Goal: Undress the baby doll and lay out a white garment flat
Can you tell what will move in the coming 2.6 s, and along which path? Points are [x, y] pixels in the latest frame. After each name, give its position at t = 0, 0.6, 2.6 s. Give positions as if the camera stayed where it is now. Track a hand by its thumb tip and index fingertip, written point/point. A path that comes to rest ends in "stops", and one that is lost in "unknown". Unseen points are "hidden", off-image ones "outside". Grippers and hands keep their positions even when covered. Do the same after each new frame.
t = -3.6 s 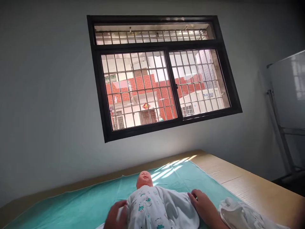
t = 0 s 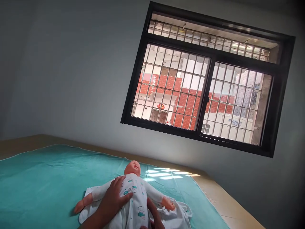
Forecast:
white baby pants with teal print: [132, 205] [130, 215] [128, 227]
left hand: [131, 192]/[127, 178] [130, 196]/[128, 182] outside
right hand: outside/[145, 199] [135, 205]/[144, 186] outside

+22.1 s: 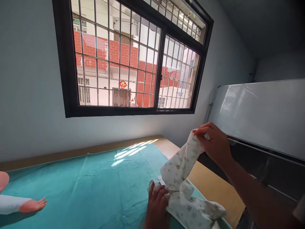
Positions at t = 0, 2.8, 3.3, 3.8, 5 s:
white garment with pale green print: [187, 184] hidden hidden [126, 181] [113, 178]

